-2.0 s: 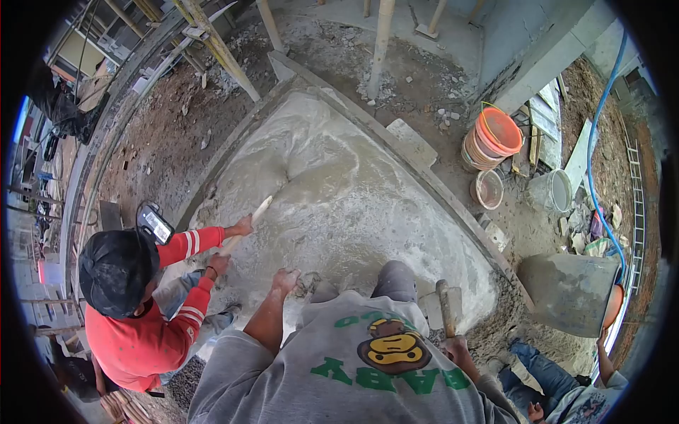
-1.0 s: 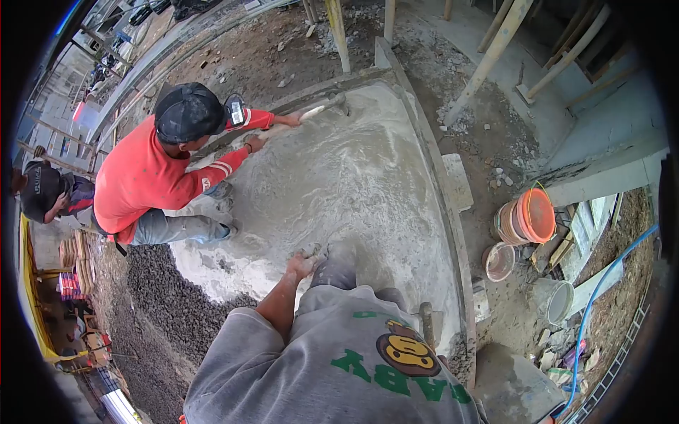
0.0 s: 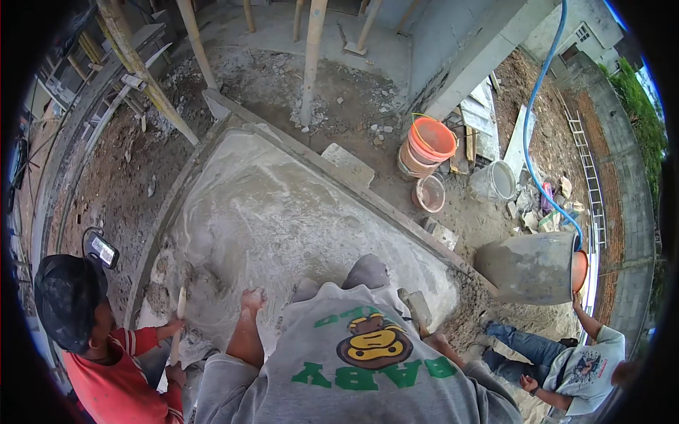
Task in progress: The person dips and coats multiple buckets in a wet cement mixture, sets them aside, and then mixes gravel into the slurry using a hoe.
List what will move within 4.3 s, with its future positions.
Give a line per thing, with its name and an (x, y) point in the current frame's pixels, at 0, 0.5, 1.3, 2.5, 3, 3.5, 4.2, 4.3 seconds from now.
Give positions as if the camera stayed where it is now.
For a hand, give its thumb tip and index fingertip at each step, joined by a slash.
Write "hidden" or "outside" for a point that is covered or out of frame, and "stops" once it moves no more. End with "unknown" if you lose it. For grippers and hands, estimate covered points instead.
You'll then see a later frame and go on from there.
wooden-handled hoe: (416, 313) (417, 317) (443, 207) (428, 207) stops
bright orange bucket with yellow handle: (433, 140) (433, 140) (433, 140) (433, 140) (429, 143) (405, 150) (381, 153) (381, 148)
left hand: (262, 288)/(265, 292) (269, 273)/(270, 277) (344, 227)/(341, 229) (338, 246)/(338, 248) (341, 250)/(340, 255) (393, 164)/(384, 157) (399, 164)/(393, 164) (397, 159)/(392, 160)
right hand: (421, 343)/(426, 341) (429, 345)/(432, 344) (456, 215)/(456, 218) (424, 176)/(428, 176) (428, 154)/(424, 158) (402, 170)/(411, 172) (414, 164)/(414, 170) (415, 165)/(415, 170)

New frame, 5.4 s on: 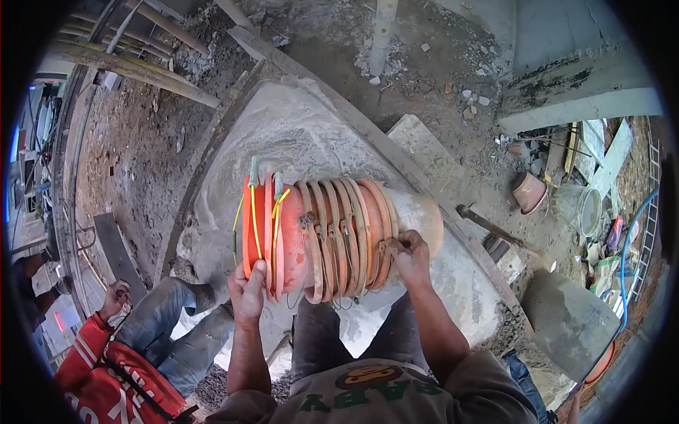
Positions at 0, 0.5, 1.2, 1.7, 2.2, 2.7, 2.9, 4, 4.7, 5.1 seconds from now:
bright orange bucket with yellow handle: (256, 228) (277, 242) (367, 277) (454, 333) (367, 277) (291, 259) (298, 272) (361, 215) (358, 209) (345, 205)
orange bucket with yellow handle: (274, 233) (324, 231) (430, 287) (455, 281) (438, 292) stops
stack of nested orange buckets: (345, 236) (369, 264) (449, 317) (462, 326) (451, 325) stops
left hand: (262, 263)/(267, 263) (291, 269)/(290, 270) (370, 298)/(360, 297) (426, 347)/(417, 341) (375, 325)/(374, 309) (319, 307)/(326, 280) (290, 259)/(281, 230) (340, 203)/(345, 204) (326, 204)/(325, 215) (307, 218)/(301, 227)
right hand: (393, 243)/(398, 242) (399, 288)/(399, 290) (459, 330)/(462, 333) (455, 308)/(440, 292) (400, 290)/(415, 279) (337, 278)/(341, 269) (346, 291)/(352, 275) (378, 225)/(404, 224) (385, 213)/(395, 216) (386, 208)/(387, 223)

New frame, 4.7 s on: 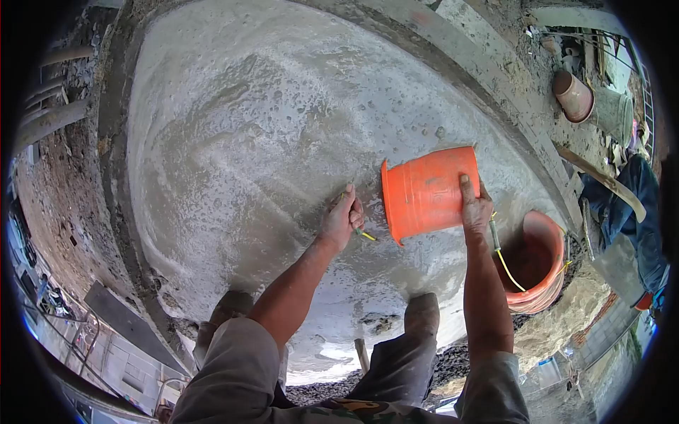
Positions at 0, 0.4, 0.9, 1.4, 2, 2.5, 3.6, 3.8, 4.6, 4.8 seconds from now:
bright orange bucket with yellow handle: (430, 194) (411, 194) (365, 214) (334, 271) (333, 300) (308, 399) hidden hidden hidden hidden
orange bucket with yellow handle: (530, 260) (530, 260) (530, 260) (530, 260) (530, 260) (522, 261) (519, 257) (510, 251) (469, 270) (523, 236)
left hand: (347, 189)/(354, 212) (320, 227)/(318, 251) (291, 285)/(292, 306) (295, 337)/(305, 355) (345, 331)/(341, 329) (292, 403)/(296, 408) (452, 264)/(437, 265) (491, 237)/(481, 238) (403, 279)/(402, 293) (419, 248)/(421, 258)
right hand: (464, 177)/(471, 172) (462, 167)/(459, 187) (396, 165)/(400, 173) (372, 222)/(374, 222) (440, 268)/(442, 258) (504, 342)/(502, 332) (553, 270)/(561, 258) (545, 246)/(558, 235) (515, 290)/(527, 267) (495, 292)/(513, 264)

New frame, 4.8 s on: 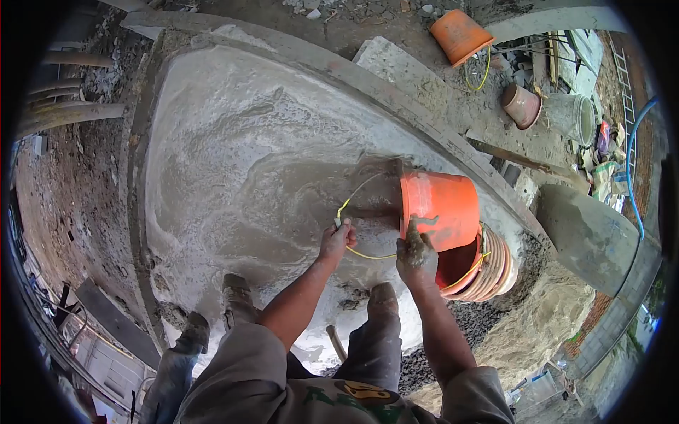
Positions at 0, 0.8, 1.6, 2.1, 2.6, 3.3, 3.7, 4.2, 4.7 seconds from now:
orange bucket with yellow handle: (437, 210) (375, 195) (310, 226) (224, 287) (137, 322) (189, 308) (200, 375) hidden hidden
red-orange bucket with yellow handle: (458, 267) (458, 267) (458, 267) (458, 267) (451, 249) (446, 244) (443, 259) (367, 239) (372, 240)
left hand: (346, 218)/(351, 228) (324, 214)/(321, 226) (275, 276)/(273, 290) (225, 306)/(224, 321) (153, 331)/(157, 342) (187, 294)/(185, 291) (428, 243)/(422, 249) (326, 228)/(324, 231) (349, 271)/(350, 276)
right hand: (403, 243)/(413, 220) (394, 166)/(405, 169) (335, 190)/(344, 197) (369, 230)/(371, 229) (423, 257)/(424, 256) (473, 235)/(488, 228) (424, 278)/(423, 273) (408, 225)/(414, 228) (428, 233)/(432, 238)

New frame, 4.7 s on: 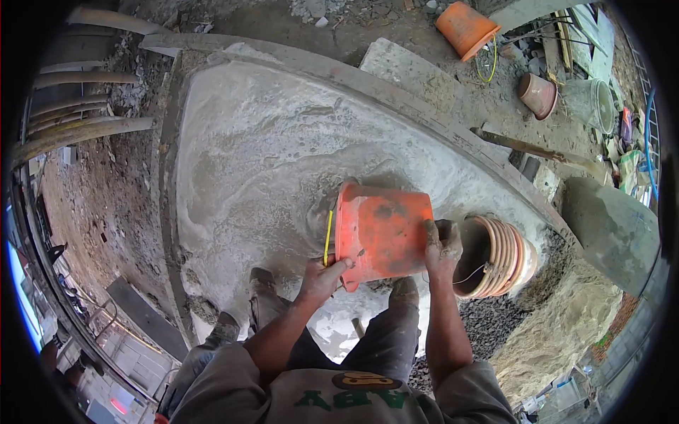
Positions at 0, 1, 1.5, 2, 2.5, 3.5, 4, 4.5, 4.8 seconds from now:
red-orange bucket with yellow handle: (384, 233) (391, 212) (347, 243) (300, 251) (188, 272) hidden hidden hidden hidden
faded orange bucket with wire handle: (474, 255) (474, 255) (474, 255) (474, 255) (474, 255) (470, 248) (437, 237) (353, 230) (351, 236)
left hand: (350, 258)/(352, 263) (335, 243)/(330, 253) (306, 275)/(305, 286) (268, 276)/(264, 283) (159, 310)/(163, 313) (418, 237)/(419, 245) (414, 239)/(412, 240) (311, 239)/(313, 241) (304, 242)/(311, 245)
right hand: (429, 223)/(434, 228) (398, 175)/(406, 177) (357, 209)/(360, 207) (391, 233)/(401, 230) (385, 249)/(398, 236) (479, 221)/(485, 213) (442, 267)/(450, 246) (394, 209)/(403, 203) (386, 208)/(389, 208)

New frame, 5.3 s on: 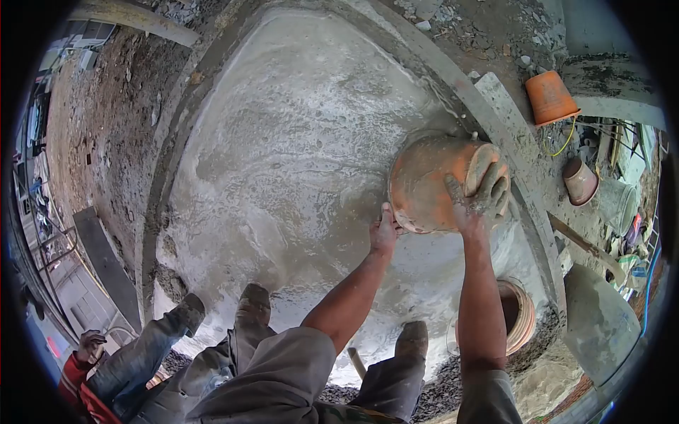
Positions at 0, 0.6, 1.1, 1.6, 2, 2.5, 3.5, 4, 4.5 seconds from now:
faded orange bucket with wire handle: (443, 185) (417, 191) (392, 227) (369, 258) (354, 278) (190, 359) hidden hidden hidden
cement-stained orange bucket with wire handle: (507, 316) (507, 316) (507, 316) (507, 316) (507, 316) (507, 316) (507, 316) (497, 324) (487, 310)
left hand: (388, 206)/(401, 210) (360, 222)/(366, 237) (345, 276)/(341, 289) (372, 306)/(362, 316) (340, 341)/(333, 351) (167, 390)/(183, 396) (308, 312)/(306, 308) (440, 327)/(426, 330) (441, 311)/(426, 308)
right hand: (453, 185)/(499, 171) (437, 159)/(455, 143) (436, 190)/(443, 199) (413, 269)/(417, 270) (413, 293)/(420, 286) (358, 334)/(369, 326) (485, 346)/(492, 340) (511, 316)/(517, 301) (518, 342)/(527, 327)

